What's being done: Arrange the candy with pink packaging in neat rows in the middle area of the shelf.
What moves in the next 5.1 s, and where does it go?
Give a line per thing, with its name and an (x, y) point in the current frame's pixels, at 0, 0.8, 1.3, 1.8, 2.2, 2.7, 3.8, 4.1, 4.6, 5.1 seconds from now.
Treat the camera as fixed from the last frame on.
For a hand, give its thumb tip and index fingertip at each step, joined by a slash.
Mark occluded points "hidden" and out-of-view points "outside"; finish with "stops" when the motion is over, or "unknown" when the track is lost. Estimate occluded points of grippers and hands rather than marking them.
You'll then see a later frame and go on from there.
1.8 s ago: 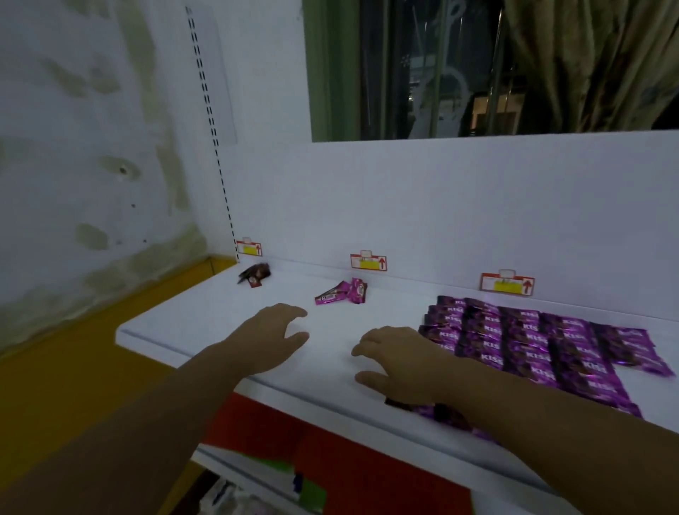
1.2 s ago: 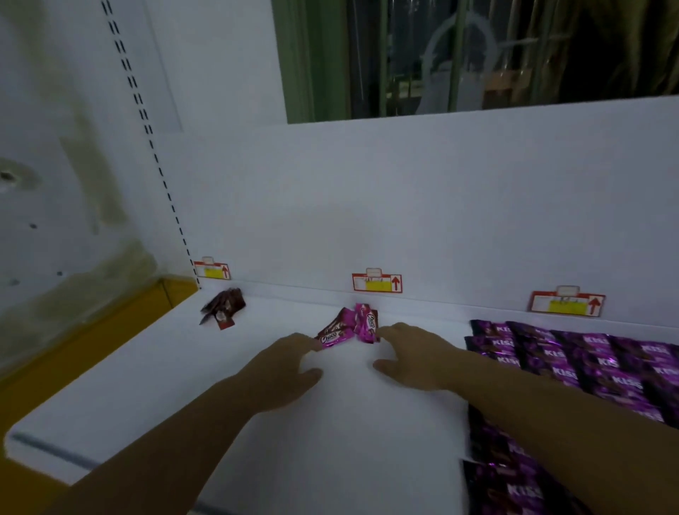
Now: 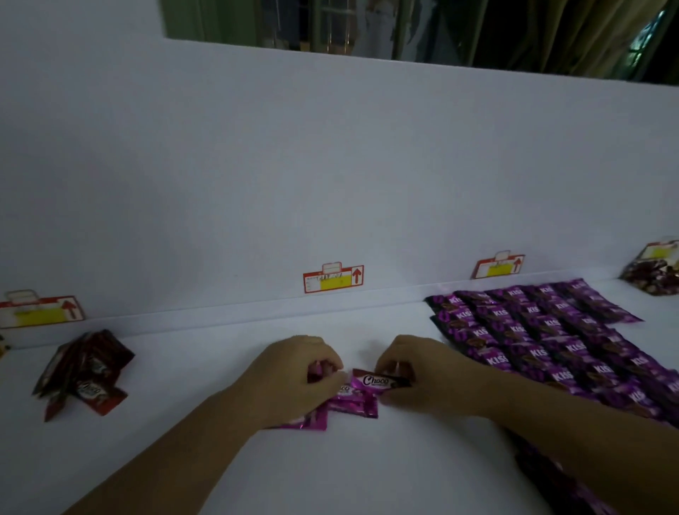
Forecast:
pink Choco candy: hidden (316, 337) (310, 317) stops
pink Choco candy: hidden (369, 328) (360, 317) (354, 314) stops
pink Choco candy: hidden (358, 423) (358, 423) (358, 423) (358, 423) (368, 395) (320, 342) (317, 335) (316, 331) (318, 328)
pink Choco candy: (378, 381) (401, 388) (401, 388) (401, 388) (401, 388) (398, 381) (371, 347) (365, 333) (359, 328) (359, 325)
left hand: (352, 373)/(346, 367) (306, 330)/(314, 315) (328, 334)/(328, 314) (324, 334)/(328, 314) (353, 355)/(353, 346) (378, 373)/(374, 389) (335, 338)/(332, 328) (336, 342)/(329, 322) (339, 343)/(330, 322) (323, 322)/(334, 311)
right hand: (376, 395)/(370, 370) (372, 332)/(378, 328) (370, 319)/(354, 311) (367, 326)/(351, 308) (380, 342)/(377, 332) (393, 390)/(400, 372) (371, 347)/(365, 342) (372, 345)/(358, 326) (363, 345)/(350, 320) (361, 344)/(348, 315)

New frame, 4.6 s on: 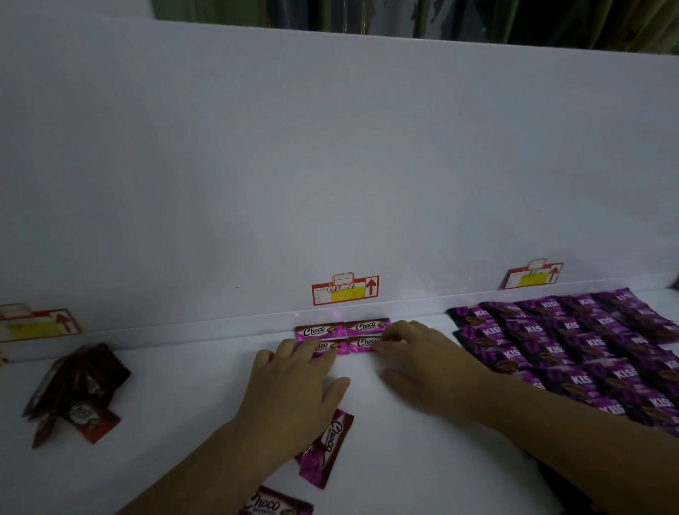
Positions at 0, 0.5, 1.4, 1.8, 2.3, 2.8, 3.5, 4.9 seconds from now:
pink Choco candy: (276, 504) (276, 504) (321, 453) (339, 394) (335, 369) (328, 361) stops
pink Choco candy: (329, 446) (329, 446) (395, 434) (403, 419) (383, 366) (376, 357) stops
pink Choco candy: hidden hidden hidden hidden hidden hidden (263, 462) (328, 404)
pink Choco candy: hidden hidden hidden (257, 504) (257, 504) (257, 504) (257, 504) (398, 381)
left hand: (349, 366)/(340, 339) (331, 341)/(344, 328) (329, 451)/(321, 426) (338, 390)/(340, 357) (372, 409)/(353, 361) (359, 404)/(343, 352) (293, 382)/(302, 336) (327, 422)/(341, 404)
right hand: (377, 366)/(362, 336) (375, 366)/(361, 330) (391, 430)/(426, 428) (417, 421)/(394, 422) (394, 383)/(380, 366) (387, 378)/(376, 359) (344, 483)/(321, 469) (418, 405)/(402, 400)

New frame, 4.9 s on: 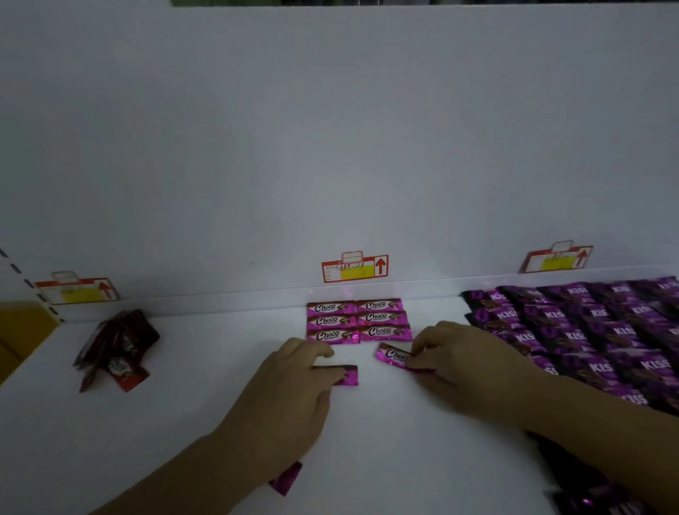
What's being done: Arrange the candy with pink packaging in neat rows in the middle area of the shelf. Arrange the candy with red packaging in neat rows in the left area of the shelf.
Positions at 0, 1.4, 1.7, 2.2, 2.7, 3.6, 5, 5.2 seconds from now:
pink Choco candy: (332, 375) (336, 353) stops
pink Choco candy: (401, 358) (384, 349) (388, 349) stops
pink Choco candy: (283, 477) (283, 477) (283, 477) (256, 466) (336, 398) (332, 371) (344, 370) (344, 370)
left hand: (328, 389)/(345, 376) (351, 385)/(342, 388) (342, 366)/(349, 332) (248, 472)/(248, 434) (313, 391)/(315, 375) (320, 368)/(313, 357) (106, 366)/(104, 340) (118, 355)/(117, 313)
right hand: (419, 381)/(405, 376) (401, 362)/(388, 359) (385, 357)/(375, 357) (276, 471)/(252, 447) (354, 409)/(350, 410) (351, 380)/(341, 377) (125, 416)/(129, 359) (95, 364)/(129, 319)

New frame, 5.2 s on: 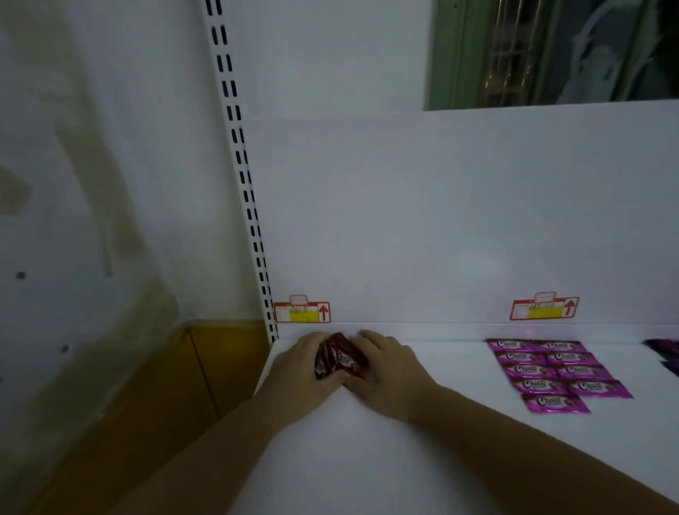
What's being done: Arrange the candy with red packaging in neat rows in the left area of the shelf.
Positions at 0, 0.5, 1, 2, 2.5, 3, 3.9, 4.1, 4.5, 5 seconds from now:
red Choco candy: hidden hidden (368, 351) (298, 340) (302, 339) stops
red Choco candy: hidden (383, 373) (416, 358) (348, 347) (344, 343) stops
red Choco candy: hidden hidden hidden hidden hidden hidden (409, 355) (413, 363) (397, 328) (301, 367)
red Choco candy: hidden hidden hidden hidden hidden hidden (445, 336) (455, 326) (431, 340) (345, 358)
left hand: (347, 368)/(337, 332) (355, 387)/(361, 363) (402, 424)/(416, 390) (323, 359)/(318, 332) (323, 359)/(324, 334) (322, 360)/(322, 333) (429, 365)/(431, 344) (425, 363)/(432, 343) (400, 325)/(403, 321) (293, 362)/(307, 334)
right hand: (339, 372)/(344, 338) (395, 373)/(395, 368) (432, 353)/(424, 361) (362, 333)/(362, 340) (347, 337)/(349, 344) (342, 343)/(344, 344) (455, 343)/(459, 345) (471, 330)/(467, 330) (448, 342)/(447, 343) (357, 344)/(358, 347)

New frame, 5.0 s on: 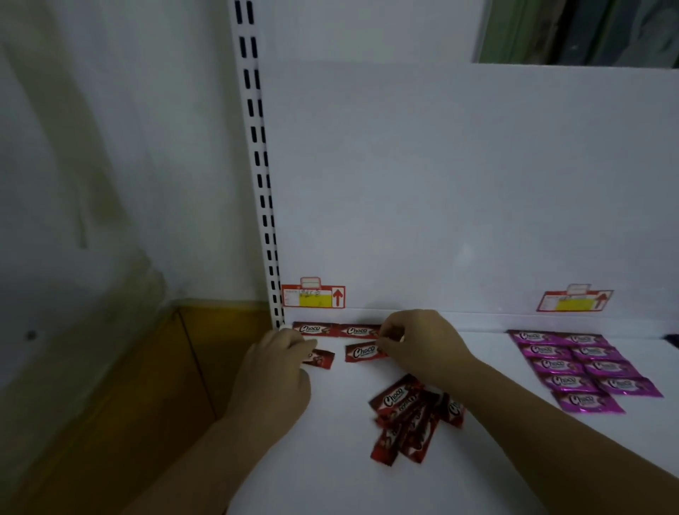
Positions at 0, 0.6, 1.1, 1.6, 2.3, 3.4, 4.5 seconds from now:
red Choco candy: (314, 358) (315, 348) (317, 342) stops
red Choco candy: (428, 350) (428, 350) (428, 350) (428, 350) (428, 350) (431, 351) (312, 375)
red Choco candy: (453, 409) (453, 409) (453, 409) (453, 409) (453, 409) (473, 407) (375, 376)
left hand: (306, 353)/(321, 322) (319, 364)/(333, 331) (326, 372)/(340, 328) (332, 376)/(338, 334) (353, 382)/(361, 366) (447, 352)/(453, 341) (311, 366)/(325, 358)
right hand: (377, 335)/(376, 338) (359, 351)/(359, 343) (366, 345)/(361, 341) (367, 346)/(357, 341) (451, 341)/(444, 331) (473, 404)/(438, 368) (378, 372)/(381, 368)

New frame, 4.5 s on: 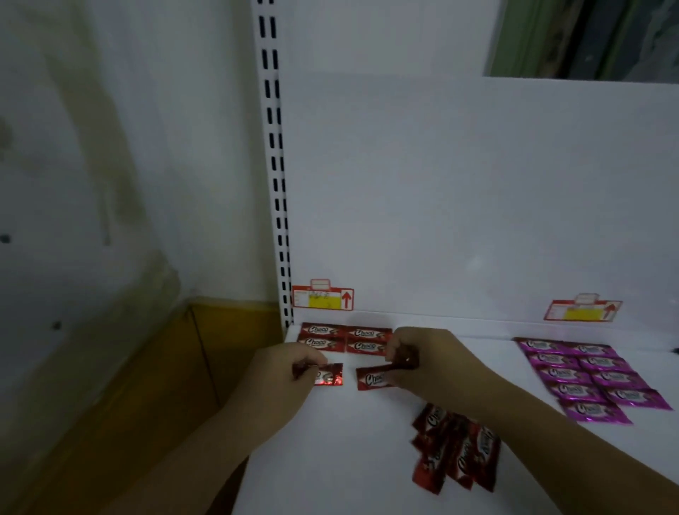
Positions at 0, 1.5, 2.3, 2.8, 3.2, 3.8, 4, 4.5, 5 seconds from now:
red Choco candy: (319, 374) (320, 356) stops
red Choco candy: (382, 377) (367, 361) stops
red Choco candy: (432, 416) (432, 416) (432, 416) (447, 410) (437, 409) (436, 398) (437, 397) (324, 387) (320, 382)
red Choco candy: (484, 454) (484, 454) (484, 454) (495, 448) (511, 427) (518, 394) (508, 393) (427, 394) (375, 384)
left hand: (319, 365)/(333, 358) (350, 402)/(341, 346) (367, 417)/(360, 383) (470, 413)/(455, 397) (451, 421)/(449, 397) (450, 409)/(457, 381) (450, 406)/(459, 380) (340, 400)/(344, 391) (340, 413)/(340, 385)
right hand: (385, 373)/(388, 369) (376, 363)/(371, 364) (443, 366)/(439, 365) (487, 457)/(473, 421) (501, 433)/(506, 429) (505, 403)/(503, 410) (499, 401)/(491, 401) (430, 392)/(434, 392) (372, 386)/(370, 378)

